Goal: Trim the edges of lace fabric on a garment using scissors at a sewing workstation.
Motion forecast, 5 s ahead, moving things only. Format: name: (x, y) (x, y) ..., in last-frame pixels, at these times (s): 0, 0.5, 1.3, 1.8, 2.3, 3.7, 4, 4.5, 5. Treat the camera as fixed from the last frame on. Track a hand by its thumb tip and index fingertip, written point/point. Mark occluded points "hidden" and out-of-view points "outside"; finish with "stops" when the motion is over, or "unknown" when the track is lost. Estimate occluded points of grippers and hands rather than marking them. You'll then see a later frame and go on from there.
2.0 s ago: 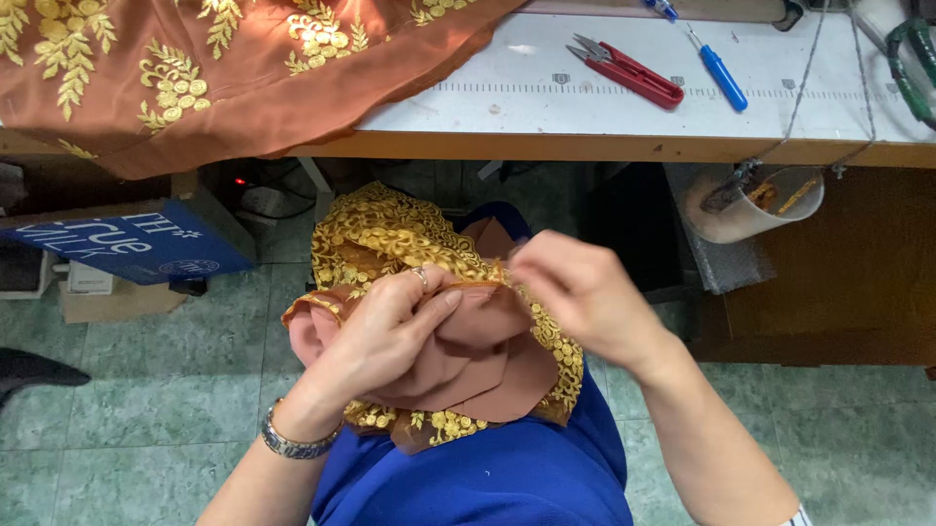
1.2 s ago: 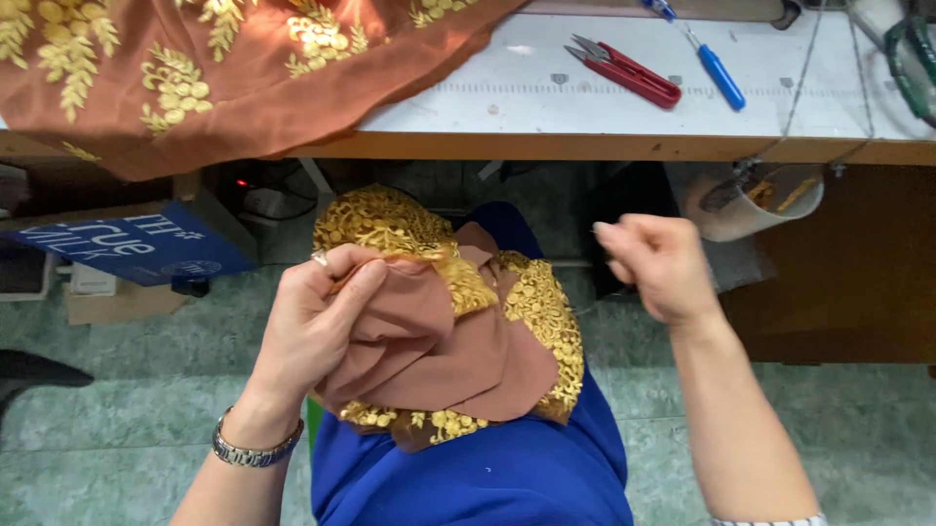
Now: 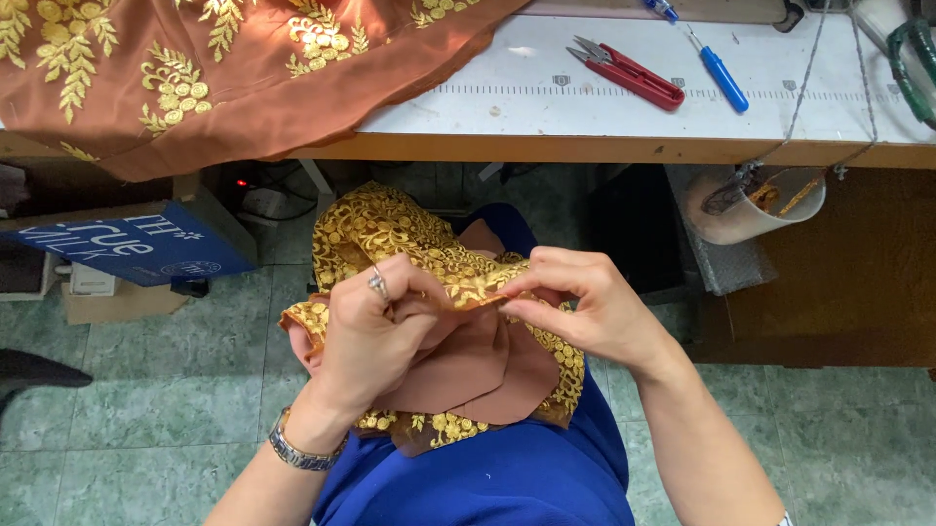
brown garment with gold lace embroidery: (446, 324) (449, 323) (450, 322) (424, 317) (443, 306) (433, 332) stops
thin strand of thread: hidden hidden hidden (605, 261) (654, 277) hidden (557, 253) (551, 274) hidden
left hand: (431, 301)/(445, 304) (433, 312)/(441, 320) (436, 313)/(442, 316) (294, 210)/(263, 266) (512, 355)/(503, 321) (609, 317)/(622, 272) (556, 257)/(572, 250) (549, 278)/(548, 262) (544, 293)/(569, 284)
right hand: (505, 301)/(497, 300) (516, 269)/(525, 286) (533, 262)/(526, 270) (669, 218)/(664, 223) (734, 236)/(720, 250) (597, 295)/(580, 275) (603, 299)/(575, 276) (559, 301)/(557, 266) (558, 293)/(564, 263)

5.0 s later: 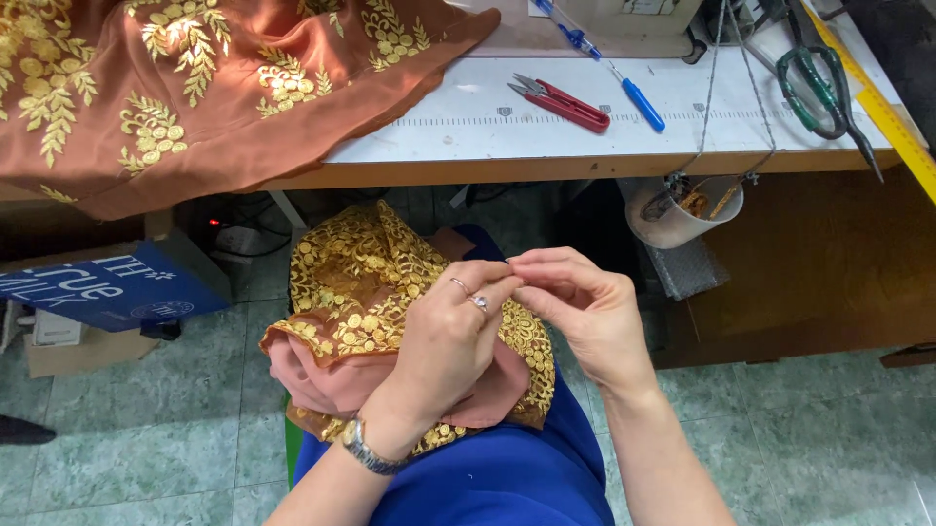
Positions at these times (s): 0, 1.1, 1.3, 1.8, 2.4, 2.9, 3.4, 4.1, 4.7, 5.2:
brown garment with gold lace embroidery: (398, 321) (398, 321) (398, 321) (398, 321) (379, 338) (394, 323) (279, 354) (363, 293) (411, 372) (415, 363)
left hand: (500, 294)/(521, 284) (376, 310)/(388, 301) (374, 314)/(388, 303) (332, 311)/(341, 297) (326, 315)/(328, 309) (267, 345)/(283, 329) (203, 224)/(214, 160) (281, 341)/(365, 213) (336, 320)/(318, 232) (284, 320)/(273, 248)
right hand: (514, 294)/(517, 267) (713, 186)/(714, 182) (723, 189)/(717, 181) (601, 244)/(603, 246) (516, 250)/(501, 252) (592, 148)/(582, 153) (450, 298)/(413, 301) (360, 340)/(356, 292) (489, 287)/(465, 286) (512, 337)/(512, 320)

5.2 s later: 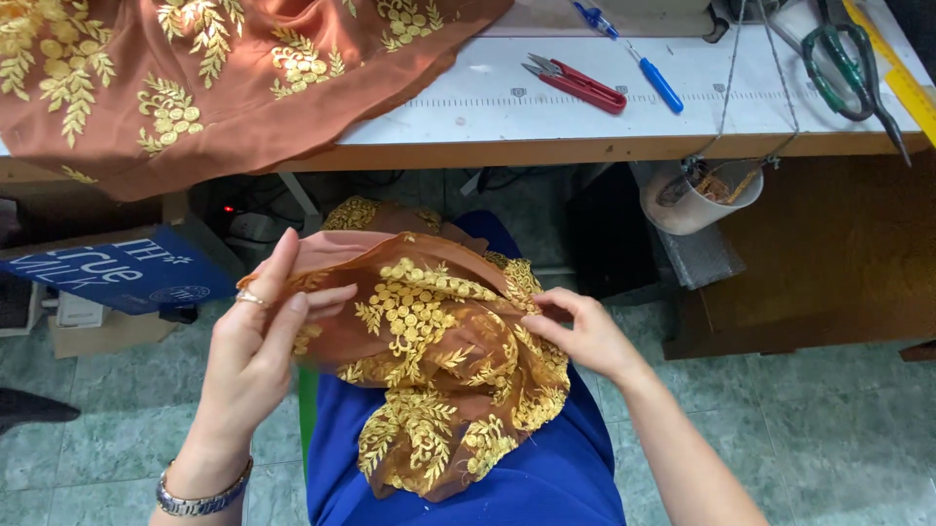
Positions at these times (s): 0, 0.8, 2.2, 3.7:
brown garment with gold lace embroidery: (431, 343) (459, 334) (469, 306) (440, 335)
left hand: (303, 300)/(292, 229) (282, 282)/(294, 275) (272, 269)/(273, 272) (492, 268)/(498, 270)
right hand: (526, 322)/(526, 306) (611, 289)/(613, 283) (682, 208)/(679, 199) (535, 300)/(528, 292)

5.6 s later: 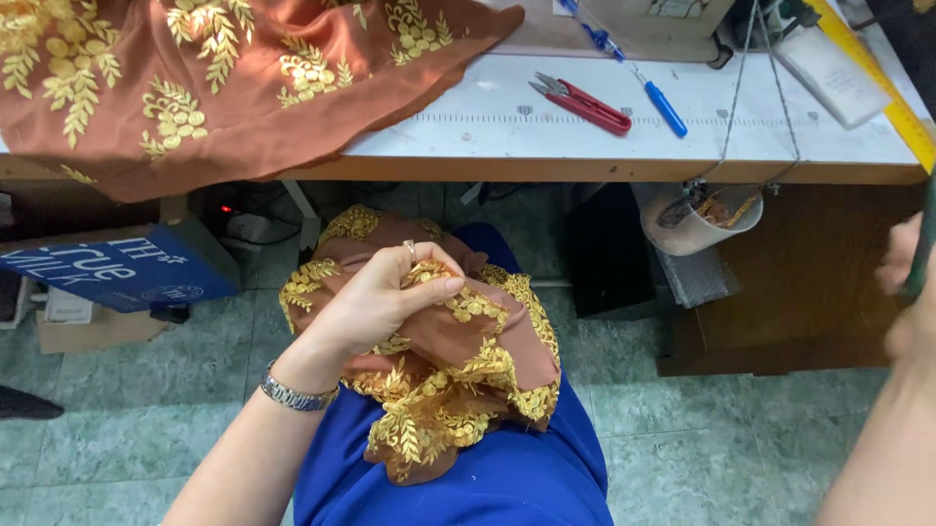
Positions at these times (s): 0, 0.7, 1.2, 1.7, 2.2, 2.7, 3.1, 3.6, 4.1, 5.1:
large green-handled scissors: (921, 248) (593, 343) (585, 344) (591, 344) (598, 347) (601, 345) stops
left hand: (465, 281)/(462, 288) (472, 268)/(457, 273) (478, 269)/(464, 274) (471, 273)/(462, 279) (476, 274)/(466, 279) (478, 274)/(466, 281) (478, 275)/(464, 282) (482, 277)/(471, 283) (487, 280)/(472, 289) (426, 303)/(424, 306)
right hand: (867, 256)/(895, 282) (625, 376)/(576, 369) (617, 390)/(574, 369) (623, 392)/(591, 373) (621, 393)/(608, 364) (619, 387)/(623, 378) (614, 385)/(627, 381) (610, 381)/(633, 382) (613, 383)/(627, 379) (630, 384)/(615, 375)

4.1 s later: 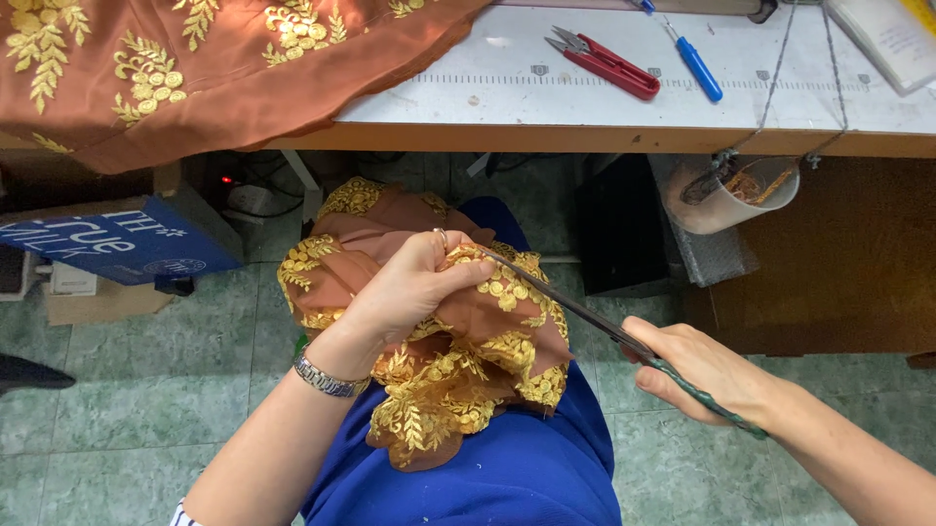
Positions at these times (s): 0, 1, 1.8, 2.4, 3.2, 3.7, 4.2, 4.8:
large green-handled scissors: (617, 335) (622, 338) (605, 318) (622, 327) (610, 330) (593, 322) (596, 321) (608, 326)
left hand: (495, 264)/(478, 273) (429, 288)/(426, 291) (470, 250)/(432, 243) (474, 249)/(425, 244) (486, 264)/(448, 250) (486, 262)/(448, 251) (478, 259)/(439, 249) (488, 264)/(446, 255)
right hand: (628, 375)/(643, 370) (646, 376)/(629, 364) (626, 355)/(619, 350) (633, 366)/(649, 351) (638, 370)/(620, 362) (612, 363)/(600, 351) (622, 365)/(608, 356) (630, 361)/(620, 361)

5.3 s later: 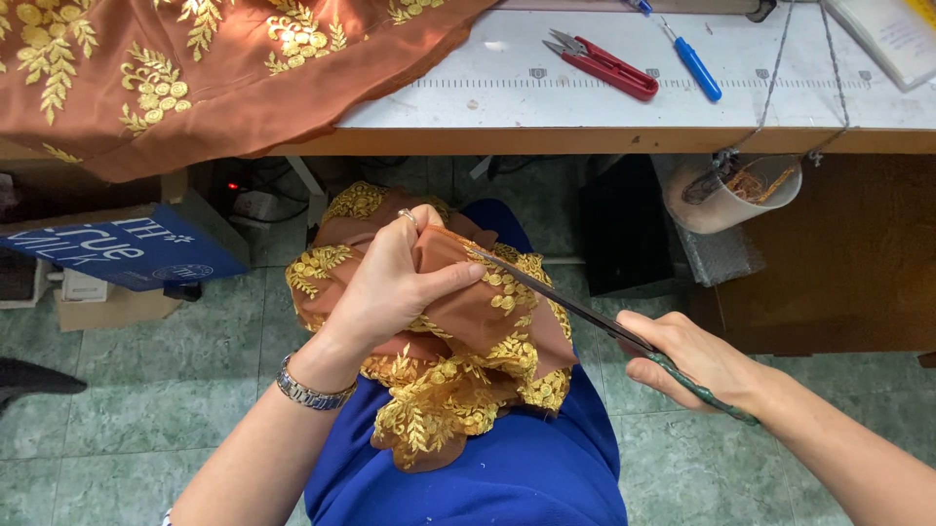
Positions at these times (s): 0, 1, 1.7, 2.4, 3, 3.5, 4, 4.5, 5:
large green-handled scissors: (614, 330) (605, 329) (607, 334) (595, 333) (569, 314) stops
left hand: (488, 269)/(449, 258) (491, 283)/(463, 265) (418, 235)/(444, 223) (455, 247)/(406, 232) (462, 249)/(410, 239) (461, 251)/(412, 242) (460, 251)/(412, 242) (471, 263)/(423, 253) (481, 277)/(451, 254)
right hand: (628, 360)/(625, 362) (628, 367)/(616, 362) (629, 380)/(630, 365) (623, 379)/(597, 357) (594, 362)/(557, 336) (603, 366)/(595, 352) (601, 362)/(597, 354) (607, 369)/(590, 354) (597, 365)/(590, 354)

